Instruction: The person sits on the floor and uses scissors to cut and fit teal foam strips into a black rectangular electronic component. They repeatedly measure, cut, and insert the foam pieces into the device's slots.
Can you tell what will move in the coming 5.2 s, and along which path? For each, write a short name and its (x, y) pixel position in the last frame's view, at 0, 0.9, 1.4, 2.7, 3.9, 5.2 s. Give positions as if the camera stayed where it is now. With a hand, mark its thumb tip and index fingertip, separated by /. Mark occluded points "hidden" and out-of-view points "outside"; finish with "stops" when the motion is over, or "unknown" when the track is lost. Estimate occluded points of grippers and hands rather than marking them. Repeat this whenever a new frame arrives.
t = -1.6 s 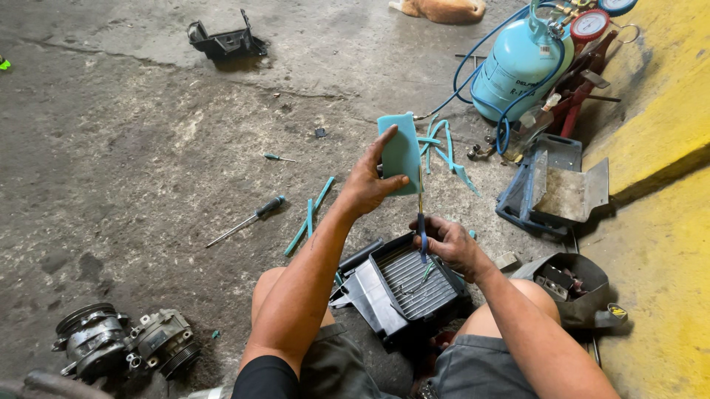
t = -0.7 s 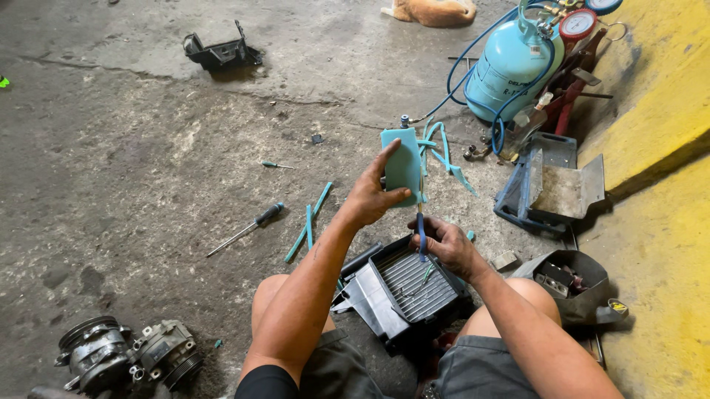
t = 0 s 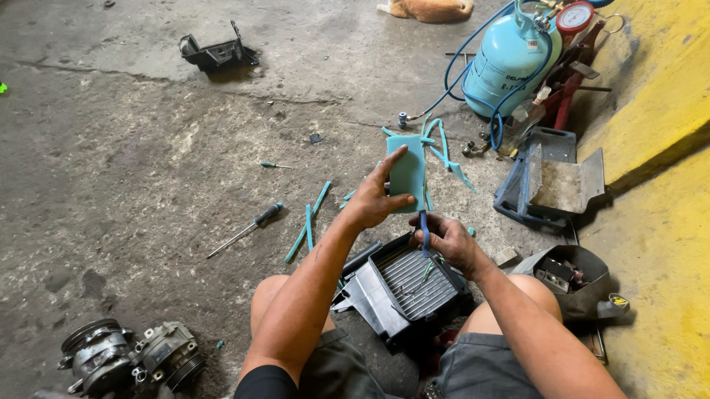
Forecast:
blue-handled scissors: (424, 217) (421, 219) (426, 227) (428, 232) (436, 237) (437, 221)
teal foam sheet: (406, 174) (403, 172) (411, 181) (414, 185) (416, 193) (419, 197)
thin teal foam strip: hidden (423, 189) (431, 201) (436, 199) (450, 195) (450, 195)
left hand: (414, 202)/(404, 145) (410, 191)/(400, 145) (418, 197)/(411, 153) (423, 202)/(417, 156) (420, 197)/(416, 166) (428, 200)/(422, 169)

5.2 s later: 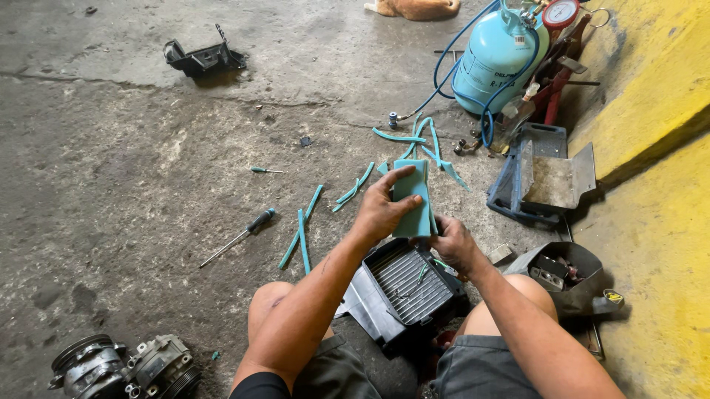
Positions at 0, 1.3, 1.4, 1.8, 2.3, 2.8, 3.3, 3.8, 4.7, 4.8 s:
blue-handled scissors: (430, 222) (431, 219) (431, 220) (430, 218) (432, 222) (431, 225) (437, 211) (519, 230) (474, 228) (474, 227)
teal foam sheet: (412, 198) (413, 202) (413, 202) (413, 200) (412, 204) (409, 207) (406, 204) (416, 254) (421, 268) (424, 273)
black evaporator housing with fins: (404, 293) (404, 293) (404, 293) (404, 293) (404, 293) (404, 293) (404, 293) (411, 308) (401, 282) (400, 281)
thin teal foam strip: (432, 213) (435, 213) (436, 214) (435, 210) (436, 207) (434, 204) (463, 226) (493, 248) stops
left hand: (420, 201)/(413, 169) (422, 204)/(418, 174) (422, 204)/(417, 173) (420, 201)/(416, 172) (421, 204)/(417, 177) (420, 206)/(420, 180) (415, 199)/(414, 172) (404, 259)/(406, 247) (435, 256)/(431, 260) (433, 261)/(431, 264)
right hand: (417, 231)/(414, 228) (422, 224)/(418, 220) (421, 224)/(418, 221) (422, 223)/(417, 226) (423, 224)/(419, 225) (427, 219)/(423, 221) (434, 219)/(433, 225) (510, 228)/(503, 245) (463, 245)/(468, 251) (463, 243)/(468, 248)

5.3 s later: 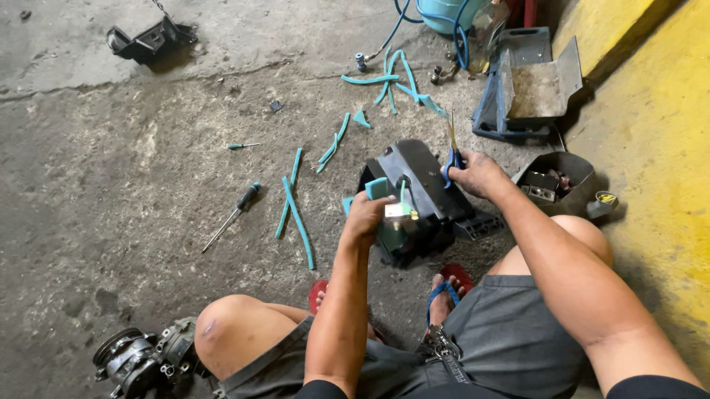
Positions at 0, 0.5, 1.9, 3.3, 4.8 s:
blue-handled scissors: (454, 152) (443, 173) (432, 182) (430, 183) (440, 178)
teal foam sheet: (380, 197) (375, 200) (388, 186) (383, 185) (374, 182)
black evaporator housing with fins: (415, 199) (404, 188) (412, 186) (407, 186) (406, 182)
left hand: (391, 199)/(393, 197) (390, 207)/(387, 202) (394, 181)/(392, 156) (395, 169)/(397, 162) (378, 167)/(376, 159)
right hand: (448, 170)/(460, 162) (439, 194)/(451, 186) (434, 207)/(451, 190) (429, 206)/(447, 190) (441, 203)/(458, 186)

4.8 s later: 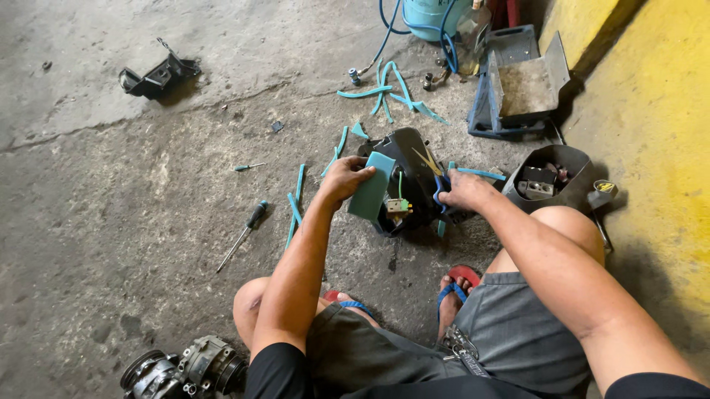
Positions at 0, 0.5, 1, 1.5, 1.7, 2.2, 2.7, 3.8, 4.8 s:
blue-handled scissors: (436, 174) (444, 173) (444, 175) (377, 169) (362, 174) (352, 217) (355, 232) (353, 233) (351, 228)
teal foam sheet: (372, 185) (360, 188) (342, 197) (320, 185) (304, 184) (296, 205) (311, 211) (314, 216) (317, 217)
left hand: (374, 170)/(371, 163) (360, 170)/(356, 163) (336, 183)/(329, 156) (322, 179)/(322, 153) (309, 184)/(305, 151) (297, 210)/(307, 170) (309, 221)/(324, 177) (311, 230)/(327, 183) (318, 230)/(332, 184)
right hand: (440, 197)/(454, 179) (450, 197)/(461, 179) (447, 195)/(461, 177) (381, 194)/(377, 178) (366, 201)/(359, 185) (361, 243)/(347, 222) (366, 258)/(351, 238) (364, 258)/(351, 239) (362, 253)/(353, 237)

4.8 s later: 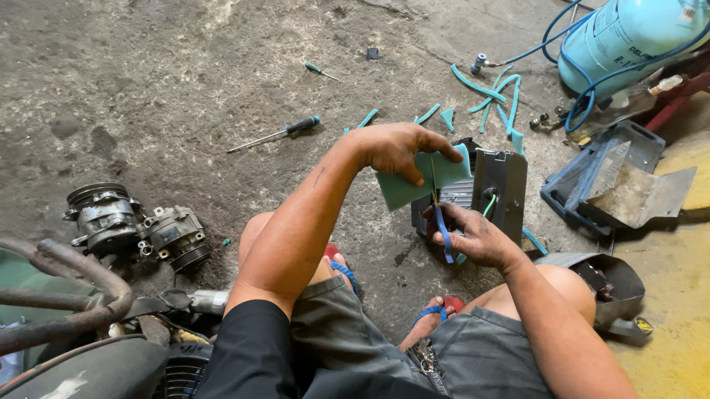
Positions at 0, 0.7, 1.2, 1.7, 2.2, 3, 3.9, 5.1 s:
blue-handled scissors: (437, 207) (436, 207) (435, 208) (437, 212) (436, 217) (432, 233) (593, 200) (515, 183)
teal foam sheet: (424, 176) (421, 175) (422, 179) (421, 183) (423, 193) (462, 183) (523, 160) hidden
black evaporator housing with fins: (474, 196) (474, 196) (474, 196) (474, 196) (474, 196) (474, 196) (549, 188) (451, 209)
left hand: (415, 188)/(464, 158) (413, 185)/(462, 156) (411, 190)/(459, 160) (409, 192)/(458, 166) (411, 204)/(459, 182) (419, 205)/(472, 175) (522, 172)/(518, 146) (401, 210)/(398, 201)
right hand: (435, 237)/(427, 215) (434, 235)/(429, 216) (434, 239)/(429, 223) (437, 241)/(438, 226) (436, 243)/(436, 232) (436, 248)/(430, 238) (574, 201)/(596, 202) (500, 194)/(514, 182)

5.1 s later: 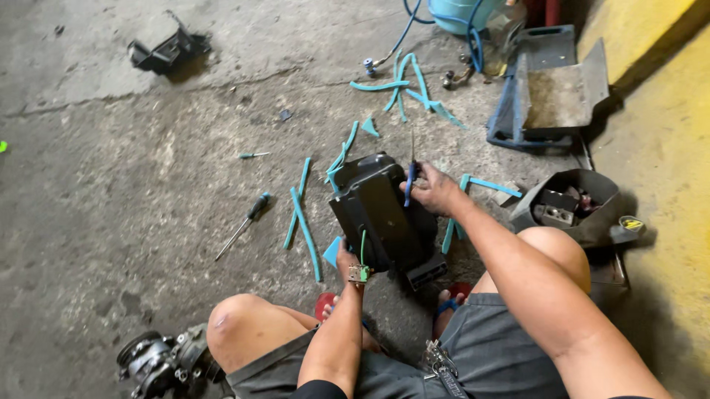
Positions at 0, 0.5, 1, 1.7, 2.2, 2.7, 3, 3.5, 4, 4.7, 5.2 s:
blue-handled scissors: (412, 168) (411, 165) (393, 181) (408, 171) (408, 172) (409, 172) (408, 171) (407, 170) (415, 181) (419, 204) (409, 230)
teal foam sheet: hidden (330, 229) (374, 227) (358, 209) (366, 209) (373, 210) (375, 209) (384, 206) (373, 200) (368, 200) (367, 198)
black evaporator housing with fins: (383, 218) (396, 208) (388, 225) (394, 213) (389, 210) (390, 210) (391, 209) (393, 209) (387, 209) (373, 209) (373, 209)
teal foam offcut square: (334, 252) (318, 272) stops
left hand: (355, 239)/(351, 231) (322, 228)/(325, 227) (375, 226)/(373, 206) (354, 205)/(352, 196) (368, 206)/(364, 192) (375, 211)/(370, 190) (377, 210)/(375, 191) (385, 208)/(384, 190) (372, 198)/(374, 186) (368, 215)/(371, 188) (368, 214)/(366, 185)
right hand: (404, 187)/(414, 167) (413, 186)/(422, 156) (399, 202)/(404, 172) (407, 196)/(419, 161) (406, 195)/(420, 161) (408, 196)/(421, 162) (406, 197)/(420, 162) (408, 196)/(421, 158) (411, 206)/(419, 178) (416, 222)/(418, 206) (414, 249)/(415, 241)

